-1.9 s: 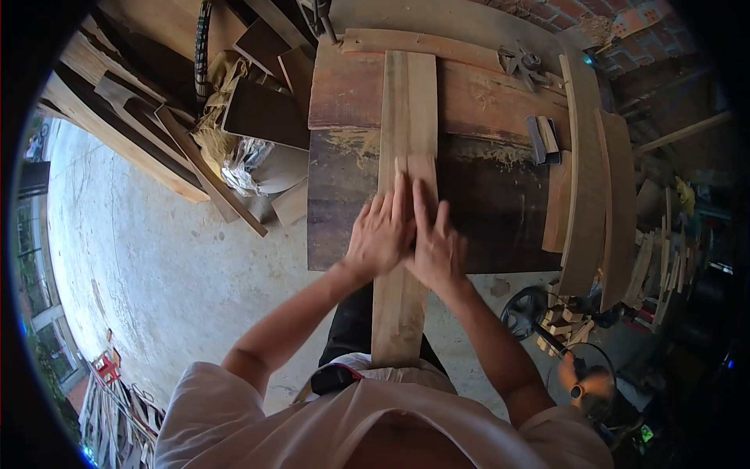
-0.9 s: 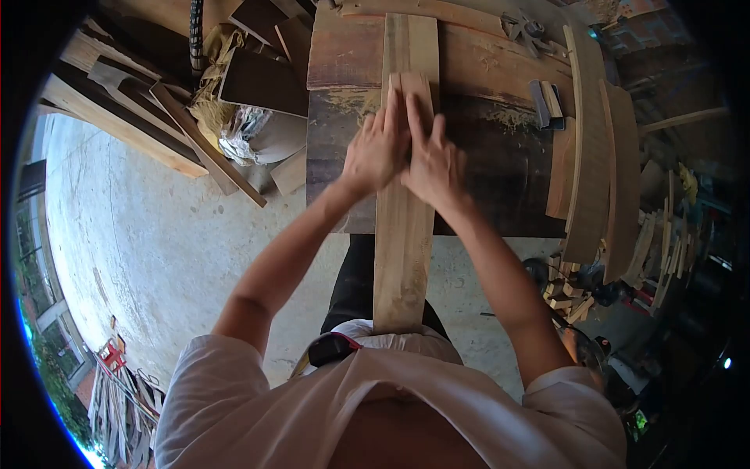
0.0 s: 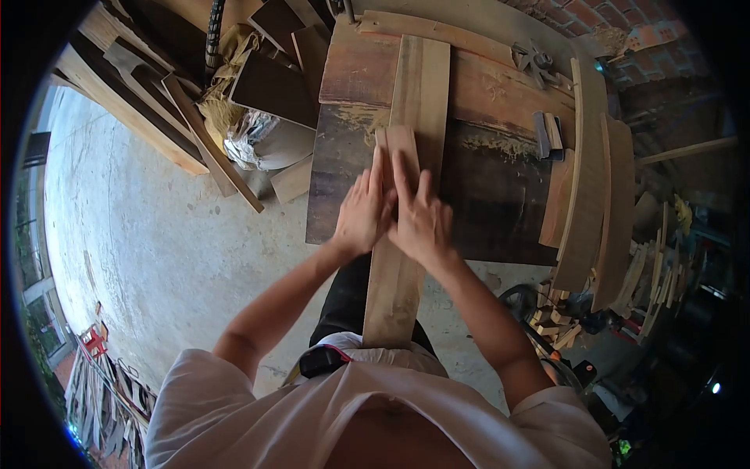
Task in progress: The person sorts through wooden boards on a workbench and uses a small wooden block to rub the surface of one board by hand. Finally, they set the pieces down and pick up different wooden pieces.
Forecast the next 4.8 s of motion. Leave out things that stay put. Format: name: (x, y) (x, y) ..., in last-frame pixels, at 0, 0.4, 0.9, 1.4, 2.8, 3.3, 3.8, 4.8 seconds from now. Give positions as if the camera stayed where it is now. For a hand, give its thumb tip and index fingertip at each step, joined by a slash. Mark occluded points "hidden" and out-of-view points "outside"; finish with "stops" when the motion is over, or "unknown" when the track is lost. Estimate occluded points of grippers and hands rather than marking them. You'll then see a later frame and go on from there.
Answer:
small wooden sanding block: (397, 170) (417, 70) (409, 213) (430, 123) (405, 160) (414, 139) (412, 108) (422, 69)
left hand: (394, 195)/(374, 149) (409, 71)/(397, 39) (403, 238)/(391, 193) (419, 140)/(414, 93) (398, 187)/(384, 143) (406, 159)/(396, 117) (406, 121)/(391, 82) (418, 72)/(402, 38)
right hand: (391, 217)/(402, 154) (399, 88)/(420, 43) (401, 252)/(414, 196) (407, 158)/(437, 101) (396, 205)/(408, 139) (400, 180)/(420, 119) (402, 141)/(413, 84) (410, 88)/(423, 42)

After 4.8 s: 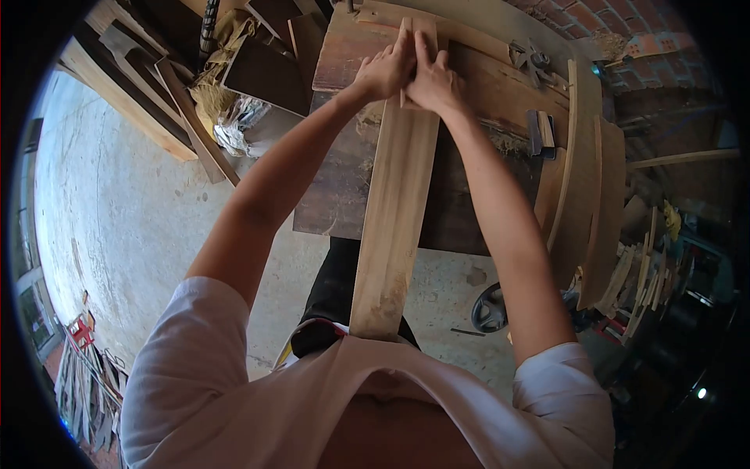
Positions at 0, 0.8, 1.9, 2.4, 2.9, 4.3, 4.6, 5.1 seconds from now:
small wooden sanding block: (418, 61) (430, 102) (416, 48) (370, 253) (412, 70) (391, 209) (419, 52) (381, 245)
left hand: (414, 63)/(400, 29) (421, 124)/(414, 78) (415, 37)/(407, 11) (365, 284)/(347, 242) (408, 73)/(396, 36) (383, 239)/(370, 196) (416, 46)/(408, 19) (374, 274)/(356, 230)
right hand: (405, 79)/(421, 34) (412, 144)/(437, 81) (394, 58)/(421, 15) (364, 294)/(368, 240) (391, 91)/(416, 43) (382, 248)/(388, 193) (400, 68)/(423, 22) (371, 280)/(377, 229)

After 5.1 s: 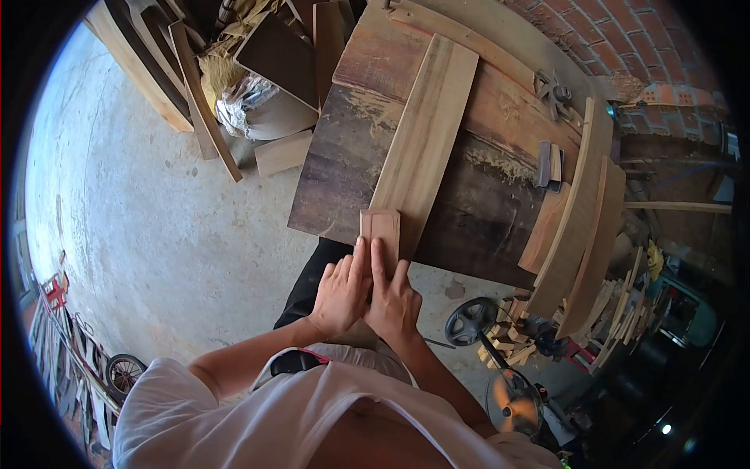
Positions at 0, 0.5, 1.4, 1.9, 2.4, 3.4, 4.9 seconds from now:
small wooden sanding block: (380, 256) (434, 84) (442, 81) (403, 198) (427, 150) (425, 223) (503, 235)
long narrow wooden plank: (410, 178) (410, 178) (410, 178) (410, 178) (410, 178) (410, 178) (462, 281)
left hand: (367, 283)/(357, 238) (429, 84)/(422, 49) (436, 84)/(431, 47) (389, 228)/(382, 176) (415, 173)/(414, 124) (414, 248)/(416, 200) (424, 237)/(425, 194)
right hand: (363, 289)/(379, 240) (413, 101)/(443, 56) (418, 95)/(450, 54) (386, 237)/(406, 178) (403, 186)/(437, 131) (401, 258)/(439, 210) (441, 363)/(445, 362)

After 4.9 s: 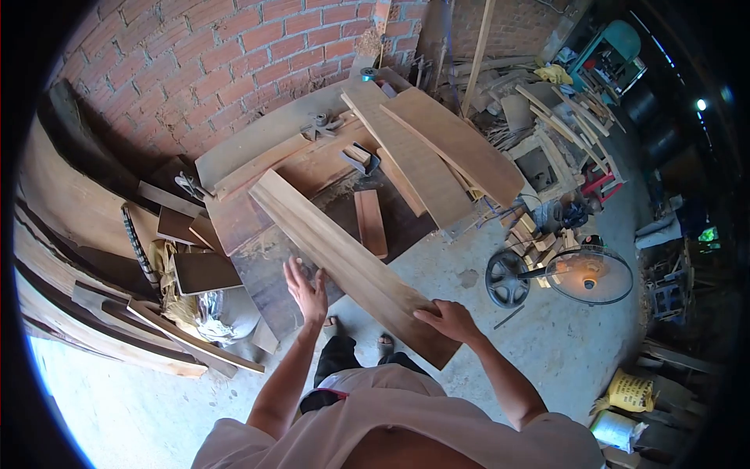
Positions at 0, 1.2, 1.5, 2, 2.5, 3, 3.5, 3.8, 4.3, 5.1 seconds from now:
long narrow wooden plank: (349, 264) (430, 142) (445, 130) (431, 130) (442, 134) stops
wide brownish wooden board: (407, 155) (407, 155) (407, 155) (408, 154) (403, 162) (397, 172) (401, 163) (395, 154) (401, 139) (402, 142)
wide pale wooden board: hidden hidden hidden hidden hidden hidden hidden (423, 164) (386, 170) (335, 219)
left hand: (324, 270)/(302, 254) (428, 184)/(427, 180) (428, 221)/(410, 208) (436, 208)/(422, 207) (423, 199)/(418, 205) (408, 208)/(405, 212) (412, 193)/(410, 186) (401, 181)/(404, 177) (404, 158)/(407, 159) (302, 238)/(286, 214)
right hand: (417, 315)/(435, 314) (469, 253)/(494, 216) (498, 194)/(510, 161) (482, 189)/(487, 165) (460, 209)/(459, 208) (449, 198)/(435, 203) (447, 196)/(433, 194) (440, 197)/(434, 196) (417, 202)/(414, 197) (391, 303)/(391, 283)

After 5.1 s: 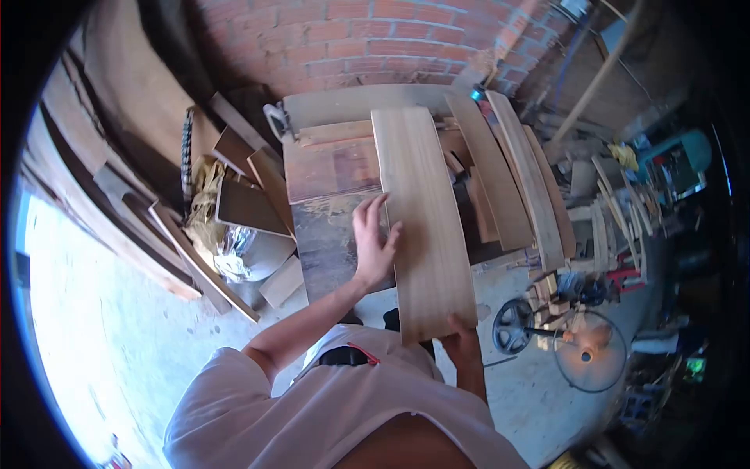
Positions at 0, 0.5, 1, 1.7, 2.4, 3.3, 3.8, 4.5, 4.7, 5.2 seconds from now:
small wooden sanding block: (442, 231) (442, 231) (442, 231) (417, 246) (367, 145) (339, 151) (364, 265) (350, 200) (385, 254) (386, 144)
wide pale wooden board: (424, 217) (377, 228) (369, 226) stops
left hand: (402, 224)/(397, 196) (366, 264)/(355, 254) (371, 302)/(370, 303) (366, 299)/(364, 307) (365, 141)/(350, 122) (337, 150)/(323, 134) (365, 273)/(339, 245) (347, 211)/(328, 186) (382, 270)/(364, 239) (380, 149)/(370, 122)
right hand: (448, 314)/(449, 294) (401, 310)/(395, 299) (423, 320)/(419, 316) (408, 270)/(430, 238) (356, 158)/(370, 127) (334, 166)/(341, 131) (369, 294)/(363, 251) (350, 234)/(349, 189) (387, 284)/(385, 241) (375, 162)/(386, 129)

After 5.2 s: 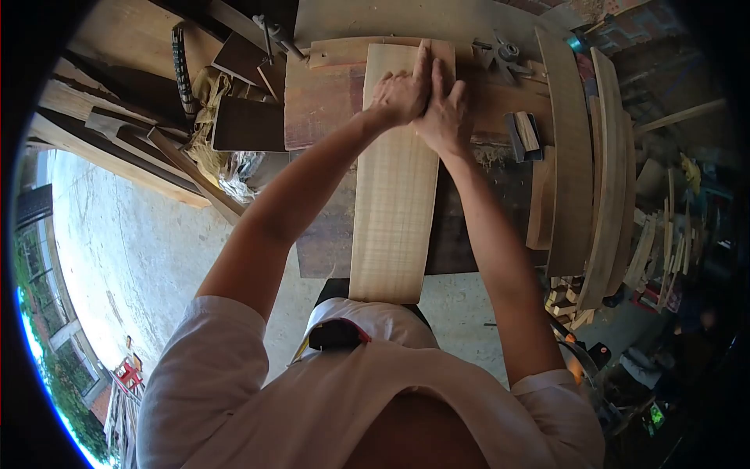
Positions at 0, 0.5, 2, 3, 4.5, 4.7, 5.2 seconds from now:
small wooden sanding block: (436, 82) (424, 125) (421, 182) (385, 209) (395, 209) (413, 200) (437, 107)
left hand: (424, 89)/(417, 45) (414, 139)/(402, 91) (408, 206)/(400, 153) (379, 232)/(358, 190) (384, 221)/(368, 175) (401, 213)/(389, 166) (427, 107)/(419, 63)
right hand: (413, 107)/(440, 63) (403, 163)/(428, 110) (401, 226)/(423, 172) (382, 251)/(383, 200) (380, 244)/(400, 193) (395, 235)/(418, 184) (408, 131)/(446, 84)

